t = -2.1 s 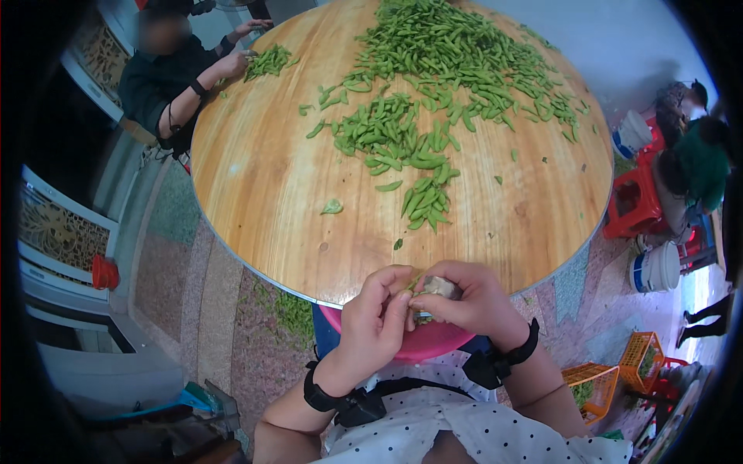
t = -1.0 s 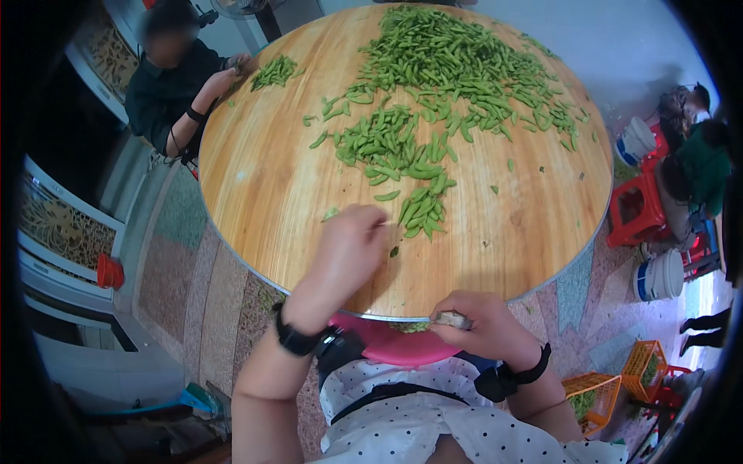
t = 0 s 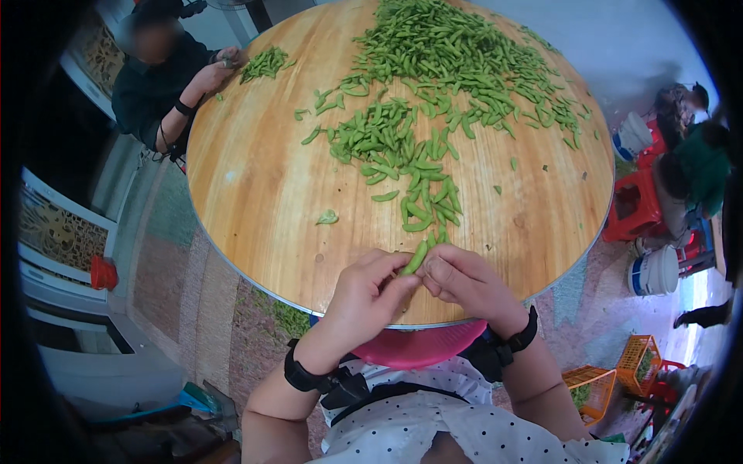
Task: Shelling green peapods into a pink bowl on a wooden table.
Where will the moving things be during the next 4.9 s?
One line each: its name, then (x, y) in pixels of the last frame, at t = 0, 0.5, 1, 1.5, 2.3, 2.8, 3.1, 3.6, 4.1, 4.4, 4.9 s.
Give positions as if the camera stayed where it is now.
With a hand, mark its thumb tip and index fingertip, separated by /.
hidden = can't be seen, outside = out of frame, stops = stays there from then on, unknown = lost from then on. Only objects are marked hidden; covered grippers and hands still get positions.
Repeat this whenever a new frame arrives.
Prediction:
small tape-wrapped shelling blade: (432, 274) (437, 287) (439, 287) (440, 283) (450, 295) (436, 321) (441, 336) (429, 343) (446, 345) (438, 345) (452, 343)
green peapod: (414, 259) (418, 273) (423, 273) (427, 271) (418, 319) (410, 337) (396, 341) (410, 353) (403, 357) (404, 363) hidden
left hand: (413, 276)/(415, 265) (417, 291)/(416, 274) (422, 291)/(423, 275) (414, 281)/(422, 282) (417, 323)/(425, 331) (401, 346)/(401, 351) (382, 353)/(380, 356) (402, 358)/(401, 364) (391, 359)/(390, 365) (393, 367)/(391, 367) (292, 323)/(290, 309)
right hand: (435, 265)/(428, 281) (435, 271)/(434, 293) (439, 273)/(439, 295) (439, 284)/(440, 296) (432, 317)/(428, 307) (428, 335)/(425, 323) (431, 352)/(432, 336) (409, 366)/(414, 349) (427, 352)/(429, 339) (421, 363)/(419, 355) (442, 355)/(442, 344)

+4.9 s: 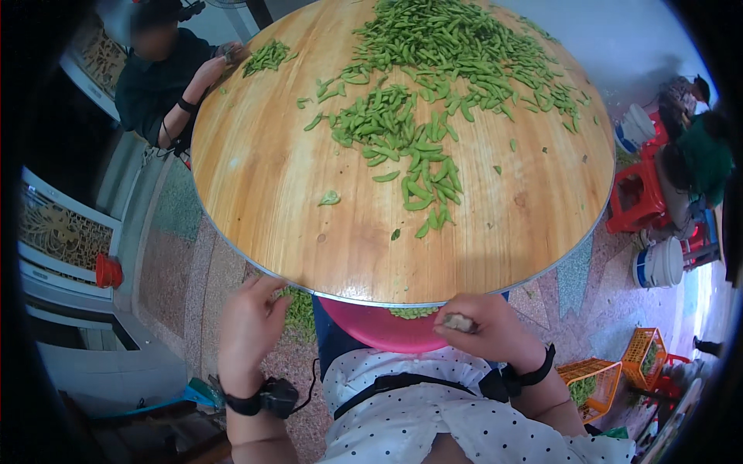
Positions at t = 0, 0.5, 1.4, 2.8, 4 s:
small tape-wrapped shelling blade: (457, 322) (501, 271) (445, 267) (446, 279) (463, 305)
green peapod: (423, 230) (423, 230) (430, 260) (424, 268) hidden
left hand: (294, 304)/(293, 289) (433, 219)/(435, 211) (424, 270)/(428, 260) (414, 260)/(421, 266) (420, 246)/(411, 231)
right hand: (447, 336)/(447, 324) (484, 283)/(481, 275) (445, 256)/(443, 277) (436, 289)/(439, 279) (455, 318)/(450, 305)

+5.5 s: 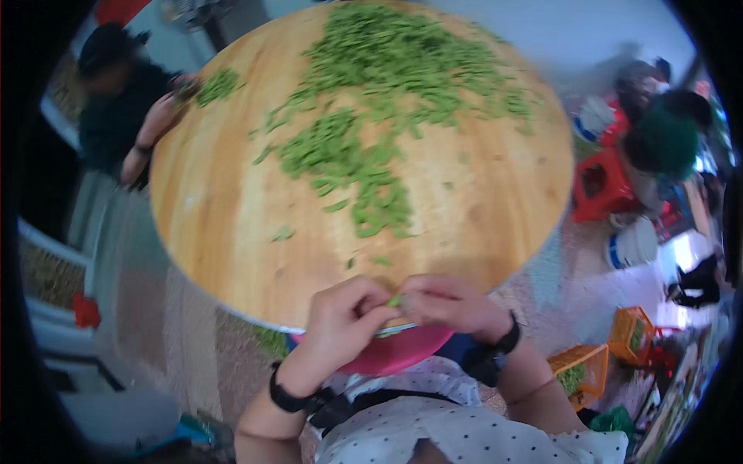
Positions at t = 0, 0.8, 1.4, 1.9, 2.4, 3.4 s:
small tape-wrapped shelling blade: hidden (401, 307) (410, 284) (400, 302) (398, 305) (409, 284)
green peapod: (395, 302) (379, 297) (369, 301) (377, 320) (387, 335) (379, 295)
left hand: (391, 312)/(382, 306) (366, 298)/(369, 297) (362, 305)/(368, 294) (366, 322)/(369, 317) (380, 341)/(375, 340) (376, 306)/(378, 305)
right hand: (405, 303)/(405, 319) (399, 319)/(399, 315) (393, 301)/(393, 291) (392, 323)/(395, 315) (392, 326)/(402, 324) (388, 300)/(386, 297)

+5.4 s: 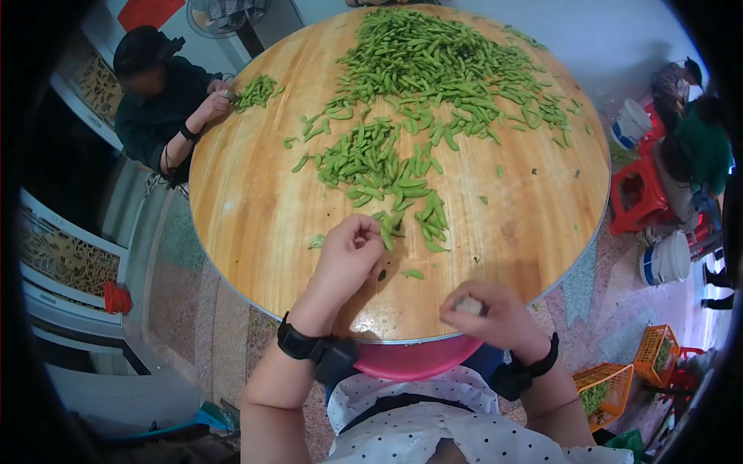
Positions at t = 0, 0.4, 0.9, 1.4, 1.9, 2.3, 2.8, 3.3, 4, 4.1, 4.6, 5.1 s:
small tape-wrapped shelling blade: (469, 306) (430, 275) (454, 257) (433, 296) (437, 293) (437, 297) (447, 295) (423, 339) (439, 359) (447, 350) (427, 301) (446, 287)
green peapod: (385, 237) (395, 262) (404, 261) (418, 278) (420, 282) (413, 289) (410, 313) (395, 351) hidden hidden hidden hidden
long green peapod: hidden hidden hidden (382, 272) (382, 272) (382, 272) (382, 272) (382, 272) (382, 272) (383, 272) (415, 287) (401, 279)
left hand: (385, 242)/(384, 233) (399, 275)/(396, 273) (401, 278)/(401, 263) (413, 298)/(416, 285) (416, 296)/(417, 286) (403, 291)/(415, 294) (403, 320)/(410, 316) (390, 356)/(393, 339) (367, 306)/(353, 295) (384, 290)/(374, 282) (408, 308)/(409, 290) (394, 294)/(394, 284)
right hand: (448, 328)/(445, 320) (412, 284)/(416, 271) (439, 267)/(431, 267) (431, 285)/(424, 298) (430, 297)/(432, 301) (426, 310)/(428, 301) (425, 312)/(427, 302) (402, 362)/(402, 349) (426, 370)/(428, 359) (433, 360)/(436, 349) (429, 299)/(417, 306) (442, 280)/(428, 280)

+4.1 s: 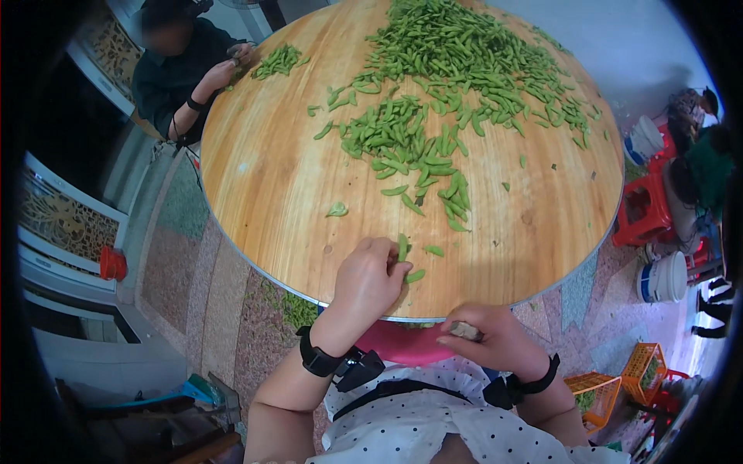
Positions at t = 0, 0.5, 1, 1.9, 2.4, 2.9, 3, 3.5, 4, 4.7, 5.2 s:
small tape-wrapped shelling blade: (464, 331) (450, 279) (470, 265) (453, 288) (449, 284) (463, 263) (465, 263) (459, 265) (461, 316) (457, 277) (462, 266)
long green peapod: (403, 247) (438, 264) (424, 254) (440, 271) (438, 268) (433, 265) (436, 267) (433, 282) (414, 267) (430, 271) (435, 260)
left hand: (404, 265)/(394, 256) (431, 283)/(433, 266) (418, 269)/(419, 258) (433, 288)/(435, 272) (431, 284)/(434, 274) (421, 267)/(427, 274) (425, 268)/(427, 272) (428, 284)/(432, 288) (405, 291)/(410, 278) (417, 295)/(423, 286) (412, 272)/(424, 269)
right hand: (450, 340)/(452, 329) (452, 276)/(439, 283) (467, 258)/(452, 257) (454, 278)/(449, 293) (448, 281)/(442, 289) (445, 280)/(448, 272) (440, 278)/(450, 262) (440, 284)/(438, 278) (447, 332)/(444, 317) (435, 289)/(439, 289) (436, 278)/(443, 280)

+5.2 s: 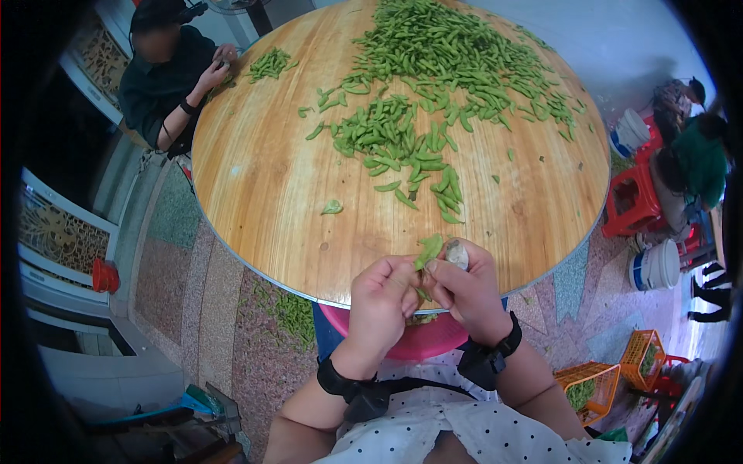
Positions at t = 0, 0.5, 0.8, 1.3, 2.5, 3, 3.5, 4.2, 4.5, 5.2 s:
small tape-wrapped shelling blade: (456, 255) (454, 252) (463, 251) (468, 275) (444, 255) (446, 285) (447, 290) (445, 289) (460, 285) (448, 300)
long green peapod: (428, 252) (428, 247) (415, 246) (407, 252) (382, 248) stops
short green peapod: hidden hidden hidden (412, 285) (414, 278) (416, 273) (431, 280) (426, 281) (420, 285) (412, 299)
left hand: (407, 265)/(419, 261) (417, 266)/(421, 263) (403, 255)/(411, 265) (386, 253)/(396, 266) (408, 286)/(414, 268) (418, 284)/(420, 269) (425, 293)/(428, 280) (417, 278)/(425, 277) (414, 283)/(417, 281) (416, 304)/(413, 284)
right hand: (431, 268)/(438, 270) (430, 262)/(440, 268) (433, 263)/(439, 257) (443, 290)/(441, 274) (427, 273)/(434, 278) (448, 268)/(434, 289) (448, 278)/(437, 298) (435, 298)/(436, 293) (432, 296)/(441, 286) (425, 310)/(430, 297)

